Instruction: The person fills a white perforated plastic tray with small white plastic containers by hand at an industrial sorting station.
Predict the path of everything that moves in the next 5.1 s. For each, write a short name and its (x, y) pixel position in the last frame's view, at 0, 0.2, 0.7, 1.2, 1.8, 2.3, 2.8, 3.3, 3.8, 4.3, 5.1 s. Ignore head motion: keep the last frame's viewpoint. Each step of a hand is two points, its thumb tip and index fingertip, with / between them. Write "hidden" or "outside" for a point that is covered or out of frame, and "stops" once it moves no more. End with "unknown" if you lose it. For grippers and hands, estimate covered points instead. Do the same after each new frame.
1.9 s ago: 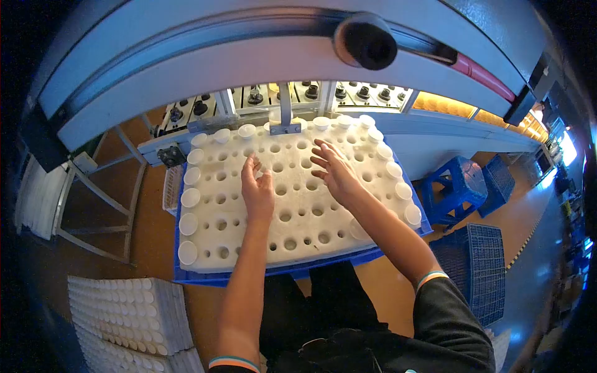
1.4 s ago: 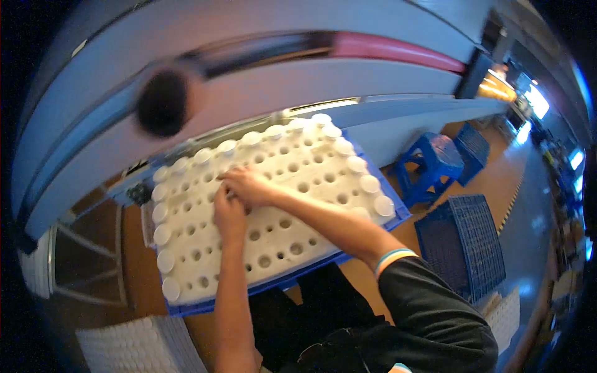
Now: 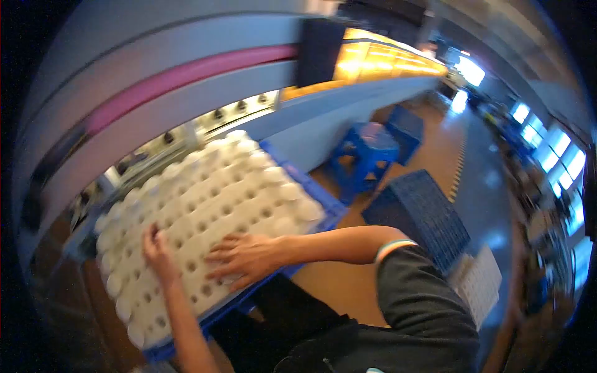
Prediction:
small white plastic cup: hidden hidden (191, 238) (194, 260) (201, 289) stops
small white plastic cup: hidden hidden hidden hidden hidden hidden (168, 218) (161, 223) (176, 306) stops
left hand: (158, 233)/(156, 224) (155, 234)/(147, 225) (168, 232)/(158, 221) (153, 234)/(149, 224) (155, 238)/(154, 227) (157, 237)/(150, 226) (163, 234)/(143, 222) (159, 249)/(148, 238) (133, 294)/(132, 282) (180, 289)/(169, 274) (185, 290)/(163, 271)
right hand: (233, 291)/(206, 277) (198, 245)/(184, 224) (173, 224)/(164, 213) (183, 267)/(174, 255) (206, 299)/(183, 288) (190, 247)/(180, 231) (174, 192)/(173, 179) (162, 220)/(151, 207) (165, 311)/(168, 308) (180, 267)/(179, 264) (165, 228)/(158, 212)

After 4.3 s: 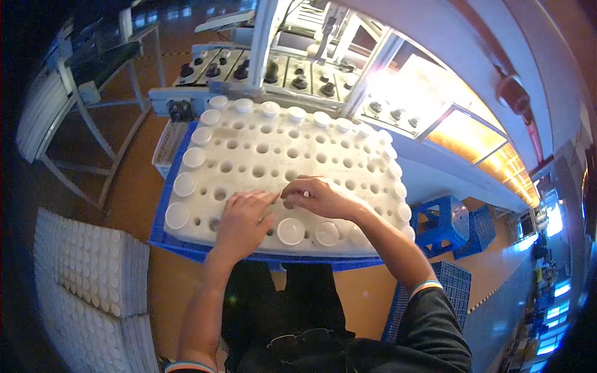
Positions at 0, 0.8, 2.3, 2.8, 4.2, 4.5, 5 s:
small white plastic cup: hidden (303, 177) (217, 222) stops
small white plastic cup: hidden hidden hidden (304, 138) (229, 177) hidden hidden
left hand: (271, 215)/(272, 195) (274, 220)/(268, 188) (241, 183)/(232, 156) (241, 186)/(234, 161) (222, 144)/(222, 130) (247, 174)/(239, 149) (249, 174)/(241, 150)
right hand: (290, 199)/(287, 194) (301, 158)/(300, 140) (331, 142)/(320, 139) (318, 135)/(310, 136) (226, 195)/(226, 170) (292, 145)/(285, 141) (322, 130)/(305, 126)

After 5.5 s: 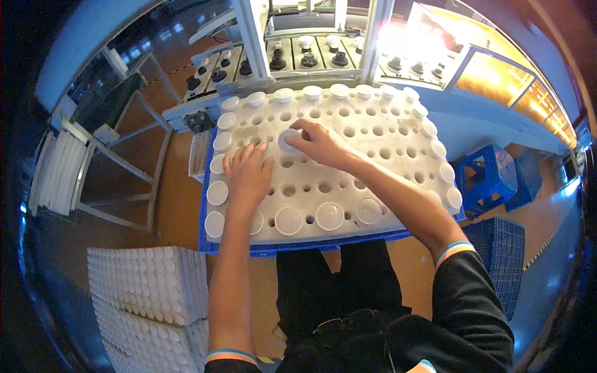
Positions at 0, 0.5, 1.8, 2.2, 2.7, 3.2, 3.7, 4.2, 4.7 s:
small white plastic cup: (290, 141) (278, 187) hidden hidden hidden hidden (292, 186) stops
small white plastic cup: hidden hidden (314, 107) (314, 98) (318, 122) (322, 150) (327, 182) stops
small white plastic cup: hidden hidden hidden hidden hidden hidden hidden (346, 109) (350, 122)
left hand: (268, 162)/(261, 146) (267, 166)/(263, 144) (309, 183)/(301, 159) (307, 182)/(301, 159) (285, 170)/(283, 152) (339, 202)/(341, 175) (314, 141)/(298, 126) (354, 139)/(353, 106) (364, 131)/(360, 113)
right hand: (290, 144)/(290, 135) (277, 191)/(275, 172) (324, 108)/(317, 111) (311, 117)/(311, 98) (325, 191)/(324, 168) (358, 168)/(360, 160) (368, 172)/(367, 149) (371, 169)/(369, 145) (402, 144)/(398, 136)

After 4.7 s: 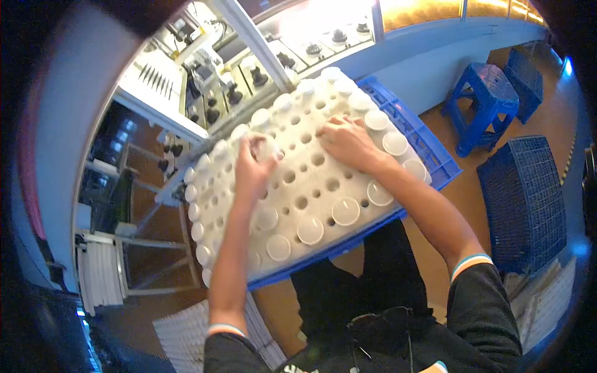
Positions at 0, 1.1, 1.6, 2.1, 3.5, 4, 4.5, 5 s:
small white plastic cup: (267, 150) (296, 198) stops
small white plastic cup: hidden hidden (264, 166) (267, 181) (205, 181) stops
small white plastic cup: hidden hidden hidden hidden hidden (249, 165) (318, 181) (332, 180)
left hand: (278, 155)/(266, 139) (298, 216)/(284, 188) (252, 181)/(224, 164) (274, 192)/(265, 169) (216, 182)/(212, 174) (259, 176)/(243, 151) (329, 192)/(321, 166) (340, 194)/(336, 160)
right hand: (327, 141)/(322, 134) (348, 122)/(345, 99) (350, 121)/(344, 100) stops

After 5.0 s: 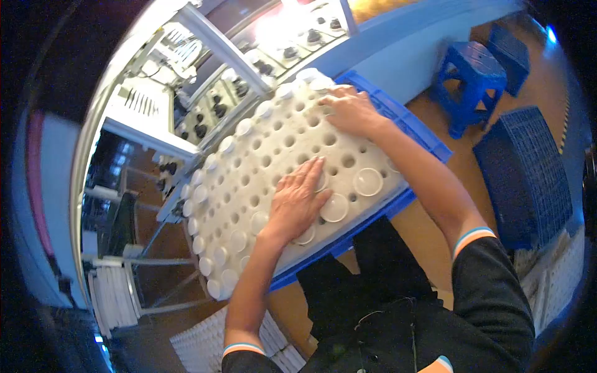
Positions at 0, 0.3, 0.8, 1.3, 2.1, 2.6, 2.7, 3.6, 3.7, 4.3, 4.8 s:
small white plastic cup: hidden hidden (229, 160) (259, 177) hidden hidden hidden (348, 156) stops
small white plastic cup: hidden hidden hidden hidden hidden hidden hidden (239, 213) (238, 215) (215, 208) (199, 215)
left hand: (326, 193)/(318, 160) (318, 191)/(311, 163) (223, 201)/(216, 197) (270, 180)/(259, 161) (359, 163)/(340, 141) (349, 170)/(355, 147) (354, 169)/(359, 149) (252, 207)/(238, 192) (248, 214)/(234, 200) (229, 219)/(218, 204) (210, 214)/(195, 210)

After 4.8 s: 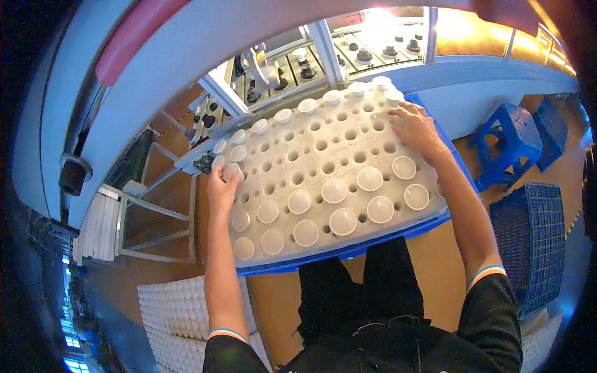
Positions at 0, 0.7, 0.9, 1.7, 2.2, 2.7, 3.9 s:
small white plastic cup: hidden (304, 145) (302, 144) (295, 142) (236, 192) hidden hidden
small white plastic cup: hidden hidden hidden hidden hidden (294, 135) (253, 145)
left hand: (243, 176)/(227, 167) (300, 179)/(288, 148) (315, 167)/(318, 139) (301, 148)/(293, 134) (233, 189)/(236, 184) (250, 183)/(244, 168) (253, 139)/(251, 134)

